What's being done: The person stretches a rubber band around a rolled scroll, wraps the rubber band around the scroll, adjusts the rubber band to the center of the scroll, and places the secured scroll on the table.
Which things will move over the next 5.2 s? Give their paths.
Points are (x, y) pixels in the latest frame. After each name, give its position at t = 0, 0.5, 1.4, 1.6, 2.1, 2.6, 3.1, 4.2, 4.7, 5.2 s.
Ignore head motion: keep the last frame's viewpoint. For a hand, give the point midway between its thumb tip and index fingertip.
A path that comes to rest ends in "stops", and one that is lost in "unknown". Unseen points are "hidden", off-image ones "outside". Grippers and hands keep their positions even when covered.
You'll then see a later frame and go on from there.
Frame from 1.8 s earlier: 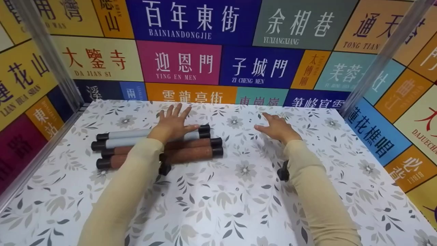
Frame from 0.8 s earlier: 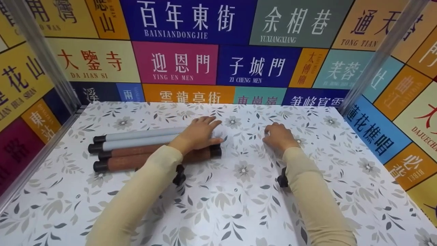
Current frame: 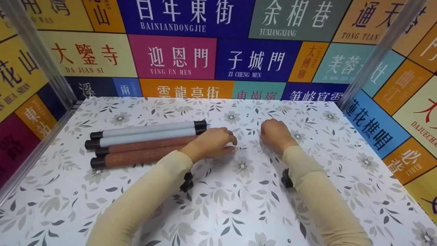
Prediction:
left hand: (240, 144) (239, 155) (240, 149) (242, 148) (245, 144) (253, 164) (254, 168) (233, 156) (205, 145) (188, 144)
right hand: (268, 132) (253, 152) (247, 152) (247, 149) (246, 155) (247, 149) (244, 141) (246, 156) (244, 153) (244, 149)

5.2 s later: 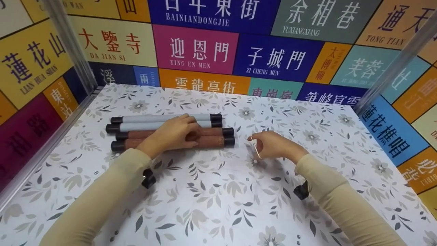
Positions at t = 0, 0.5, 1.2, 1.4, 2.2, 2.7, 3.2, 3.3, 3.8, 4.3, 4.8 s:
brown rolled scroll: (173, 139) (173, 139) (172, 139) (173, 139) (173, 140) (174, 142) (174, 144) (174, 144) (174, 144) (175, 145) (183, 145)
pale rubber band: (255, 148) (254, 147) (253, 148) (253, 148) (252, 148) (252, 148) (252, 148) (252, 149) (253, 148) (253, 144) (252, 138)
left hand: (204, 135) (200, 137) (199, 137) (199, 137) (199, 139) (199, 142) (199, 145) (199, 145) (200, 143) (201, 145) (208, 143)

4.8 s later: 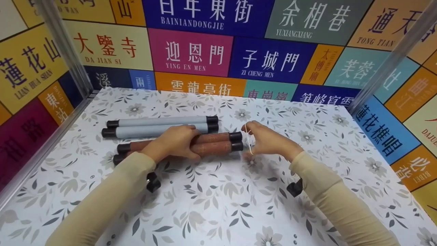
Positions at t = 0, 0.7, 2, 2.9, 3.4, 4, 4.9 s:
brown rolled scroll: (180, 148) (189, 144) (193, 147) (192, 147) (191, 145) (194, 144) (197, 150)
pale rubber band: (248, 139) (243, 132) (245, 129) (246, 136) (247, 128) (247, 121) (248, 133)
left hand: (205, 145) (211, 141) (217, 144) (217, 141) (217, 137) (217, 139) (220, 145)
right hand: (248, 140) (242, 131) (239, 128) (242, 137) (242, 127) (240, 113) (241, 129)

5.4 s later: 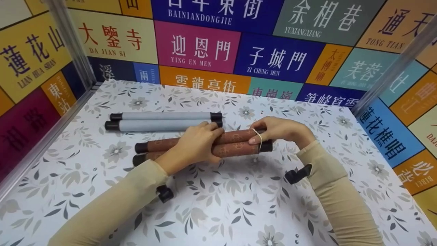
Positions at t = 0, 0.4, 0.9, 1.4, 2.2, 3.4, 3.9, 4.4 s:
brown rolled scroll: (203, 147) (204, 146) (203, 142) (209, 143) (213, 147) (211, 150) (208, 147) (213, 145)
pale rubber band: (258, 139) (259, 136) (247, 130) (246, 113) (244, 103) (242, 108) (242, 116) (246, 124)
left hand: (226, 144) (227, 144) (226, 138) (229, 132) (234, 128) (230, 127) (230, 128) (233, 132)
right hand: (254, 138) (255, 136) (251, 122) (257, 106) (254, 106) (261, 119) (248, 128) (241, 140)

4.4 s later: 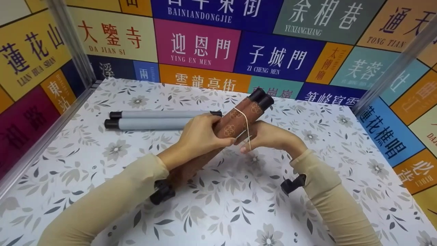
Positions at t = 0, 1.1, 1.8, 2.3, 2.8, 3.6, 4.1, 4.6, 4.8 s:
brown rolled scroll: (212, 143) (208, 142) (205, 149) (204, 150) (205, 153) (206, 150) (206, 154) (205, 157) (208, 158)
pale rubber band: (246, 123) (240, 114) (240, 123) (239, 127) (240, 125) (248, 115) (259, 114) (258, 112) (257, 111)
left hand: (232, 130) (227, 127) (227, 133) (226, 134) (229, 137) (229, 130) (233, 135) (233, 141) (233, 142)
right hand: (240, 139) (236, 124) (249, 153) (250, 154) (254, 148) (260, 111) (258, 110) (256, 116) (254, 115)

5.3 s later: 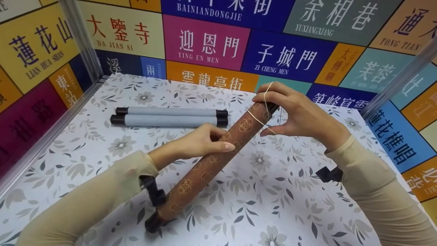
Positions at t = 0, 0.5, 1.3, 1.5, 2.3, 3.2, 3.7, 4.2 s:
brown rolled scroll: (214, 161) (217, 167) (215, 166) (216, 166) (216, 171) (211, 169) (208, 158) (204, 153)
pale rubber band: (266, 111) (268, 114) (269, 111) (268, 113) (273, 118) (268, 120) (266, 116) (268, 109)
left hand: (237, 145) (241, 150) (234, 148) (235, 150) (238, 155) (237, 152) (233, 141) (227, 139)
right hand: (261, 117) (265, 117) (261, 96) (260, 99) (260, 114) (269, 128) (264, 127) (264, 107)

